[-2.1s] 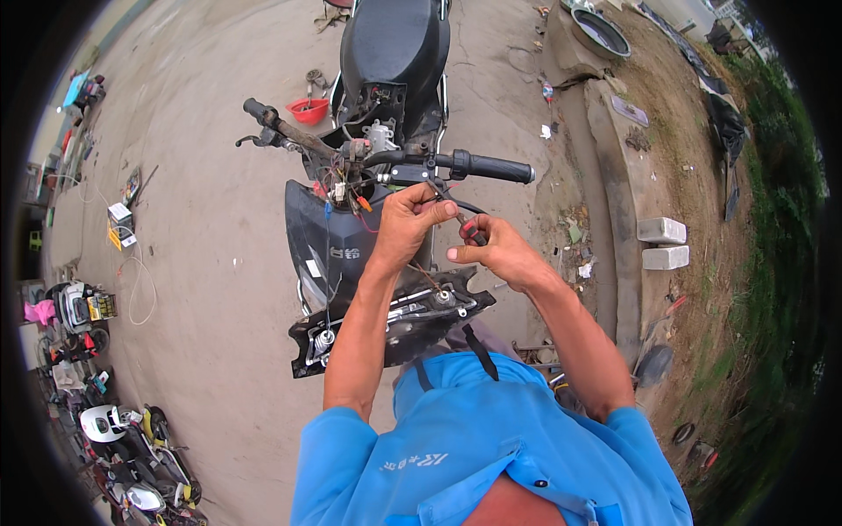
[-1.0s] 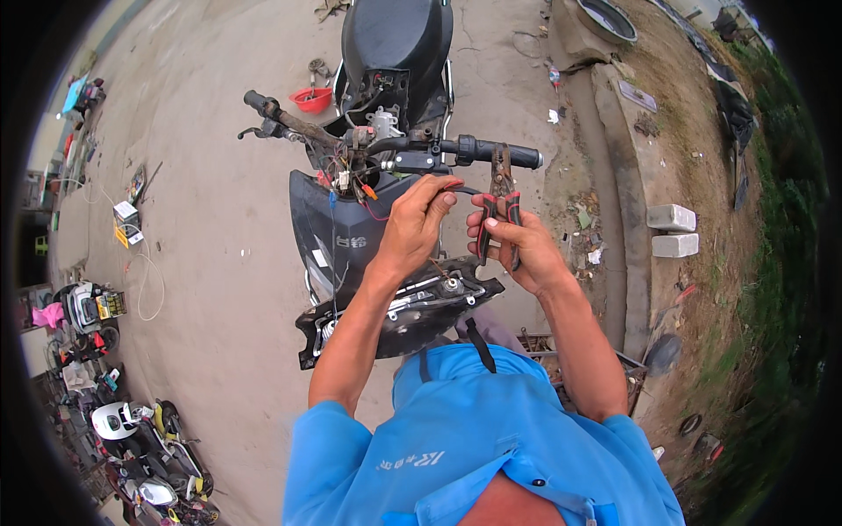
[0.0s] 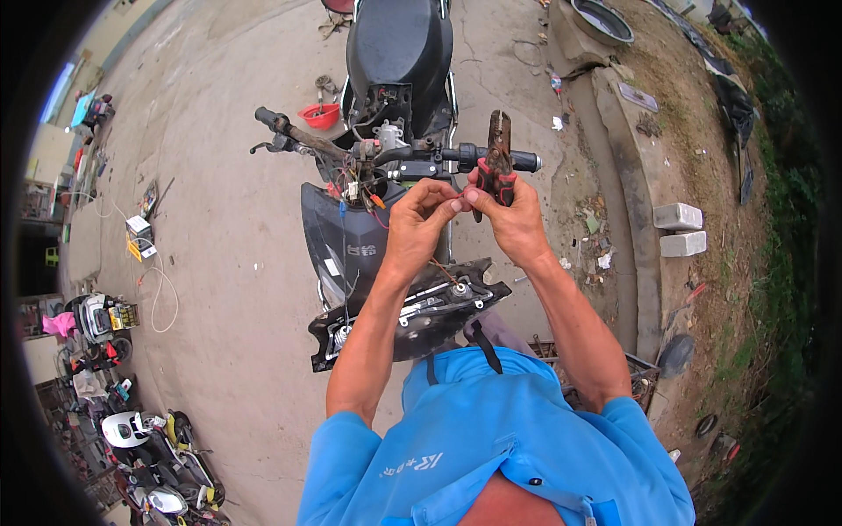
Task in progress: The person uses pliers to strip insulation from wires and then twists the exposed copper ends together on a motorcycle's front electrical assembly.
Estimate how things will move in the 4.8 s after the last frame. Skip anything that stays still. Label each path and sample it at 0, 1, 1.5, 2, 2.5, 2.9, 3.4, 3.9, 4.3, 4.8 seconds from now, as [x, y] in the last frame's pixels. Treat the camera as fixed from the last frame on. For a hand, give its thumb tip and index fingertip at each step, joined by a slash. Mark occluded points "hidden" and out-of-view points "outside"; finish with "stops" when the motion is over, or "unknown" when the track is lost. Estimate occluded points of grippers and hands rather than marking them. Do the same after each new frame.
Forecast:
red and black handled pliers: [497, 160] [485, 199] [490, 201] [495, 201] [600, 140] [489, 173] [484, 165] [482, 203] stops
left hand: [461, 202]/[455, 193] [444, 198]/[447, 193] [450, 196]/[451, 192] [453, 198]/[452, 199] [432, 210]/[433, 213] [453, 201]/[453, 199] [453, 206]/[452, 202] [432, 195]/[434, 193] stops
right hand: [469, 191]/[472, 174] [516, 201]/[504, 175] [516, 200]/[513, 192] [522, 205]/[515, 186] [563, 161]/[564, 158] [467, 202]/[469, 197] [467, 197]/[469, 191] [513, 219]/[497, 186] [508, 219]/[492, 185] [504, 217]/[498, 203]

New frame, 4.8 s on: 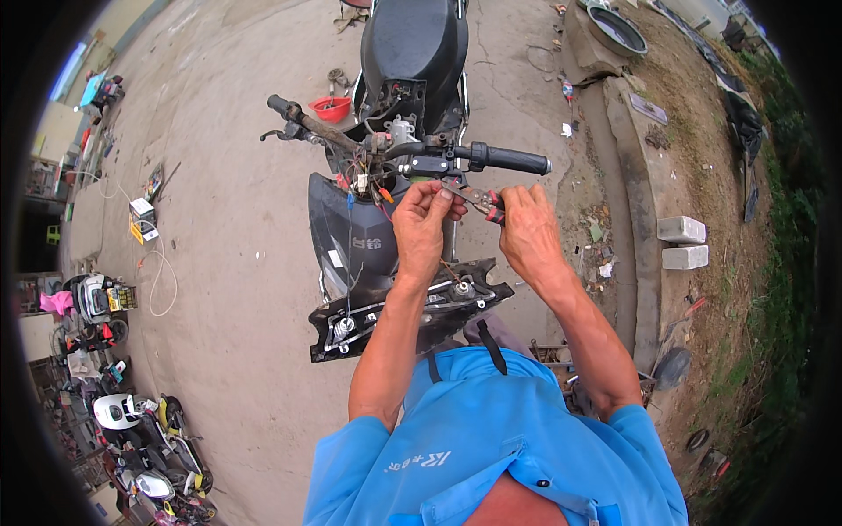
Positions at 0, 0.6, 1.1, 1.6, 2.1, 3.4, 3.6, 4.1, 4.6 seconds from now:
red and black handled pliers: [487, 205] [489, 199] [566, 211] [558, 397] hidden hidden hidden hidden hidden
thin brown wire lead: [447, 267] [447, 268] [437, 260] [446, 259] [457, 257] [434, 256] [429, 258] [437, 260] [440, 260]
left hand: [446, 188]/[448, 187] [445, 186]/[446, 188] [435, 186]/[437, 185] [421, 194]/[416, 191] [443, 209]/[438, 202] [405, 214]/[403, 210] [393, 206]/[392, 204] [378, 215]/[380, 211] [375, 212]/[375, 208]
right hand: [512, 218]/[507, 204] [511, 212]/[511, 191] [546, 226]/[541, 221] [550, 392]/[561, 400] [582, 383]/[588, 377] [429, 225]/[428, 220] [414, 222]/[414, 217] [392, 207]/[391, 204] [388, 211]/[386, 204]

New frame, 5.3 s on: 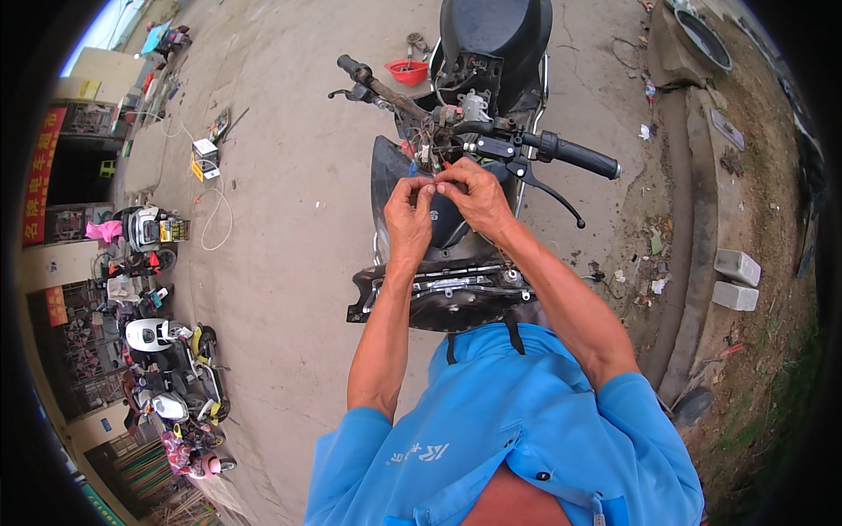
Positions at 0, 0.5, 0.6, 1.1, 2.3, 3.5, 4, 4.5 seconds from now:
left hand: [431, 184]/[431, 183] [433, 189]/[438, 191] [436, 192]/[430, 181] [436, 187]/[433, 183] [439, 191]/[433, 179] [447, 196]/[440, 192] [447, 192]/[449, 198] [443, 190]/[440, 193]

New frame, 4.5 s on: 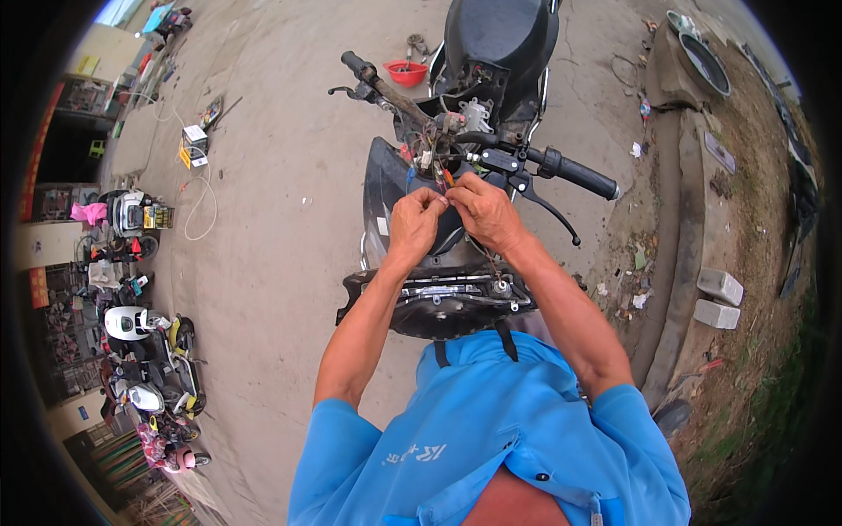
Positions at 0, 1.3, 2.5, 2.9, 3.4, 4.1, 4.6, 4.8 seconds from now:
red wire with orange connector: [445, 187] [445, 187] [453, 191] [467, 200] [469, 208] [470, 202] [444, 183] [436, 185]
left hand: [440, 198]/[436, 200] [445, 194]/[442, 202] [452, 196]/[454, 207] [458, 197]/[459, 194] [463, 211]/[461, 204] [466, 199]/[468, 192] [433, 185]/[435, 179] [423, 188]/[426, 183]
right hand: [453, 199]/[451, 194] [456, 197]/[454, 192] [467, 202]/[463, 195] [478, 211]/[475, 204] [475, 214]/[473, 208] [470, 214]/[467, 210] [451, 189]/[449, 186] [446, 188]/[445, 183]

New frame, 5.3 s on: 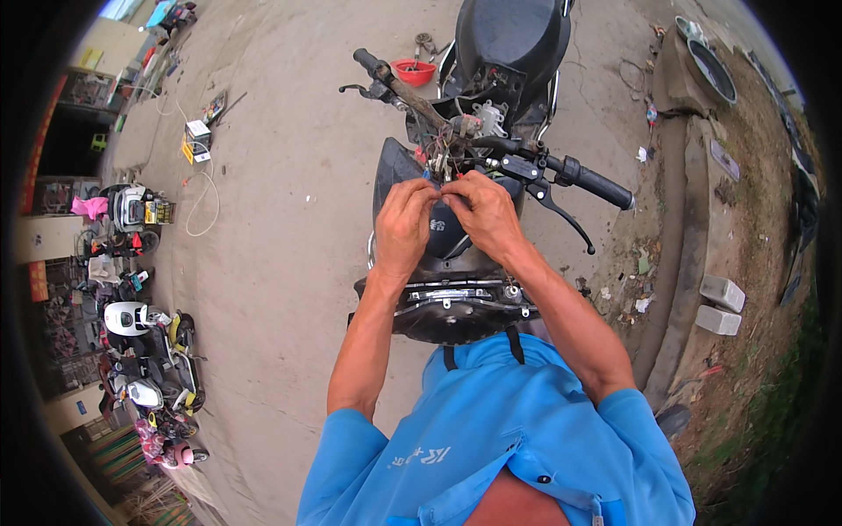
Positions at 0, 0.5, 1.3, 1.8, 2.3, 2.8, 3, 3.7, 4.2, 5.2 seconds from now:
thin brown wire lead: [504, 270] [493, 256] [490, 253] [501, 269] stops
red wire with orange connector: [441, 189] [466, 201] [454, 199] [444, 187] stops
left hand: [429, 196]/[433, 189] [449, 200]/[450, 191] [438, 192]/[439, 187] [433, 201]/[435, 194] [433, 201]/[435, 194] [436, 201]/[430, 192] [437, 211]/[433, 186] [437, 205]/[436, 199] [437, 203]/[441, 208] [445, 204]/[438, 202]
right hand: [450, 197]/[447, 190] [479, 203]/[476, 198] [472, 201]/[472, 196] [453, 197]/[452, 188] [448, 201]/[447, 192] [448, 206]/[446, 198] [451, 202]/[449, 197] stops

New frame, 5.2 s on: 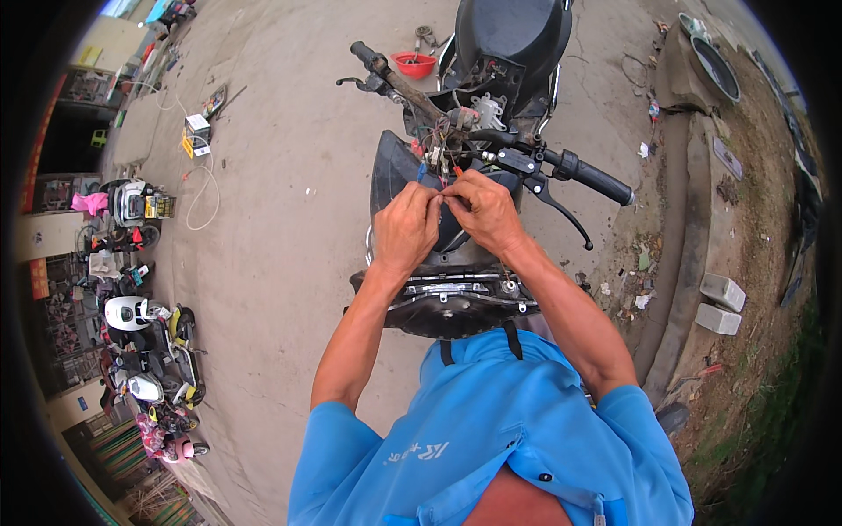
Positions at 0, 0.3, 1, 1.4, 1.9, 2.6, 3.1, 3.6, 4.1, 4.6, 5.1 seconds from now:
red wire with orange connector: [443, 184] [448, 185] [451, 185] [450, 185] [448, 184] [452, 184] [452, 186] [455, 185] [460, 187] [468, 195] [477, 196]
left hand: [441, 197]/[434, 195] [446, 198]/[443, 202] [449, 205]/[441, 196] [446, 196]/[446, 204] [441, 195]/[439, 197] [450, 201]/[447, 202] [451, 197]/[448, 199] [457, 201]/[452, 194] [460, 198]/[454, 192] [463, 191]/[465, 187] [470, 202]/[474, 186]
right hand: [451, 199]/[451, 193] [457, 199]/[456, 193] [460, 200]/[460, 193] [458, 200]/[457, 194] [458, 200]/[457, 194] [463, 200]/[462, 193] [463, 202]/[463, 195] [466, 203]/[465, 197] [469, 202]/[469, 194] [479, 209]/[479, 201] [483, 200]/[481, 201]

